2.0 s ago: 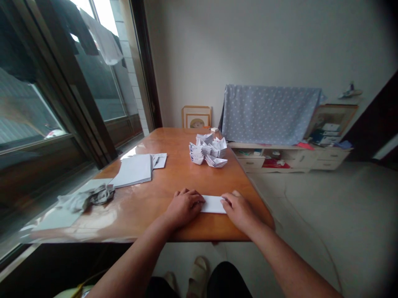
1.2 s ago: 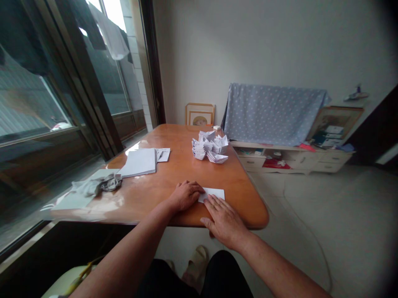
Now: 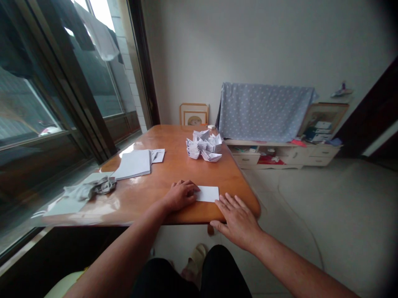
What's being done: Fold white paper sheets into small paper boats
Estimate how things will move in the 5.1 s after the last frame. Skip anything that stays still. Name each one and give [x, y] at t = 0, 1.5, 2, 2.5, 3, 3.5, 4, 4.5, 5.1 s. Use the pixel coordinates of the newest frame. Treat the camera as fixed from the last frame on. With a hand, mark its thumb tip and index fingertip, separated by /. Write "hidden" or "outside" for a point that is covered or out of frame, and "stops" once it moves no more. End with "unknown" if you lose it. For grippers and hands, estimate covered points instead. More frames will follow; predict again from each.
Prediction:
left hand: [195, 197]/[199, 193] [189, 189]/[192, 188] [194, 197]/[196, 194] [200, 206]/[203, 200] [200, 213]/[206, 200] [201, 210]/[206, 199] [202, 211]/[205, 199] [200, 211]/[202, 205] [202, 214]/[200, 204]
right hand: [213, 222]/[216, 201] [208, 218]/[208, 201] [209, 219]/[208, 201] [208, 219]/[207, 200] [198, 209]/[201, 200] [208, 213]/[211, 202] [213, 203]/[214, 200] [194, 200]/[192, 199] [196, 181]/[196, 183]

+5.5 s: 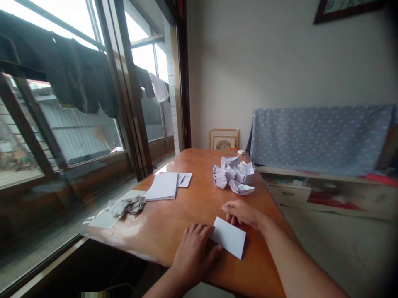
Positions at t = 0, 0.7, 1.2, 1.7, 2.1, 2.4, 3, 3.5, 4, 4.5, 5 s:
folded white paper sheet: [228, 238] [234, 235] [224, 219] [219, 225] [218, 228] [219, 228] [217, 229] stops
left hand: [219, 250]/[218, 232] [225, 218]/[221, 218] [215, 192]/[217, 207] [208, 212]/[213, 213] [208, 215]/[212, 216] [215, 217]/[217, 216] [214, 217]/[217, 214] [211, 218]/[218, 214] [207, 216]/[215, 214] stops
right hand: [223, 208]/[224, 215] [224, 201]/[226, 211] [224, 210]/[225, 208] [226, 216]/[229, 215] [227, 216]/[231, 216] [228, 215]/[229, 213] [227, 220]/[225, 223] [222, 225]/[223, 230] [222, 225]/[225, 233] stops

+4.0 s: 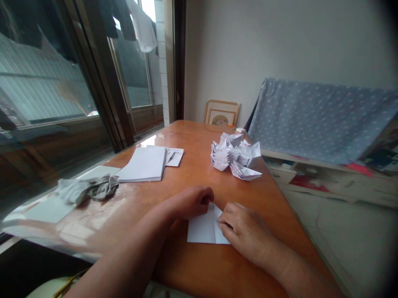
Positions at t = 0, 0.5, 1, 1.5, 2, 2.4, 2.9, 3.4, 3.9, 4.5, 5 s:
left hand: [202, 208]/[212, 205] [203, 208]/[215, 207] [202, 208]/[214, 206] [203, 208]/[216, 207] [216, 217]/[215, 205] stops
right hand: [222, 222]/[225, 232] [221, 223]/[226, 233] [222, 223]/[227, 235] [223, 224]/[228, 236] [226, 228]/[226, 237] [229, 220]/[221, 220] [225, 219]/[220, 221] [222, 217]/[216, 217] [222, 217]/[216, 214] [228, 224]/[223, 223] [240, 232]/[231, 228]

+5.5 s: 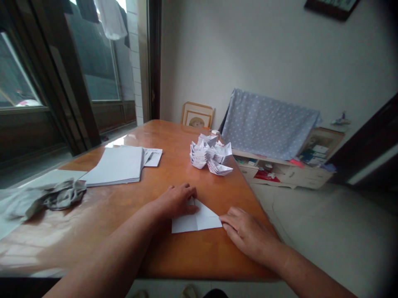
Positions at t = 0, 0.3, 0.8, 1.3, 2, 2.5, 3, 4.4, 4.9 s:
folded white paper sheet: [197, 218] [197, 217] [197, 218] [198, 213] [202, 212] [201, 211] [202, 213] [205, 216] [205, 217]
left hand: [195, 210]/[195, 200] [197, 209]/[199, 201] [196, 210]/[202, 194] [198, 196]/[198, 185] [193, 189]/[188, 190] [193, 195]/[196, 183] [196, 199]/[205, 193] [200, 212]/[204, 216] [197, 216]/[203, 217]
right hand: [227, 224]/[221, 227] [223, 210]/[223, 217] [204, 202]/[202, 199] [209, 206]/[206, 195] [209, 205]/[203, 203] [207, 206]/[203, 205] [209, 207]/[206, 202] stops

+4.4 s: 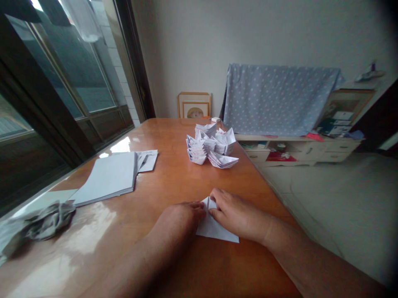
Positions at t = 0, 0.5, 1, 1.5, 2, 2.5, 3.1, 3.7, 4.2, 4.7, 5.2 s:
left hand: [203, 219]/[209, 223] [201, 223]/[209, 223] [201, 223]/[208, 221] [204, 225]/[207, 224] [196, 220]/[205, 219] [199, 214]/[203, 210] [199, 213]/[211, 203] [199, 213]/[210, 200] [201, 213]/[211, 201] [201, 213]/[208, 203] [199, 212]/[206, 204]

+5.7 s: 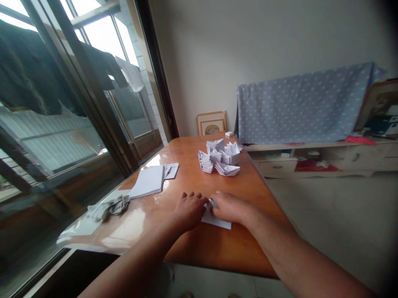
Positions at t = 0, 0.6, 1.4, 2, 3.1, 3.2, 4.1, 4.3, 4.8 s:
left hand: [204, 210]/[207, 205] [201, 212]/[202, 208] [196, 218]/[196, 212] [189, 209]/[188, 213] [200, 208]/[207, 204] [200, 207]/[209, 207] [201, 215]/[210, 207] [200, 220]/[209, 208] [198, 222]/[206, 213]
right hand: [214, 207]/[212, 207] [213, 209]/[213, 207] [212, 210]/[213, 207] [212, 210]/[212, 206] [213, 208]/[211, 212] [213, 212]/[211, 212] [216, 222]/[210, 211] [216, 220]/[212, 214] [214, 217]/[214, 217]

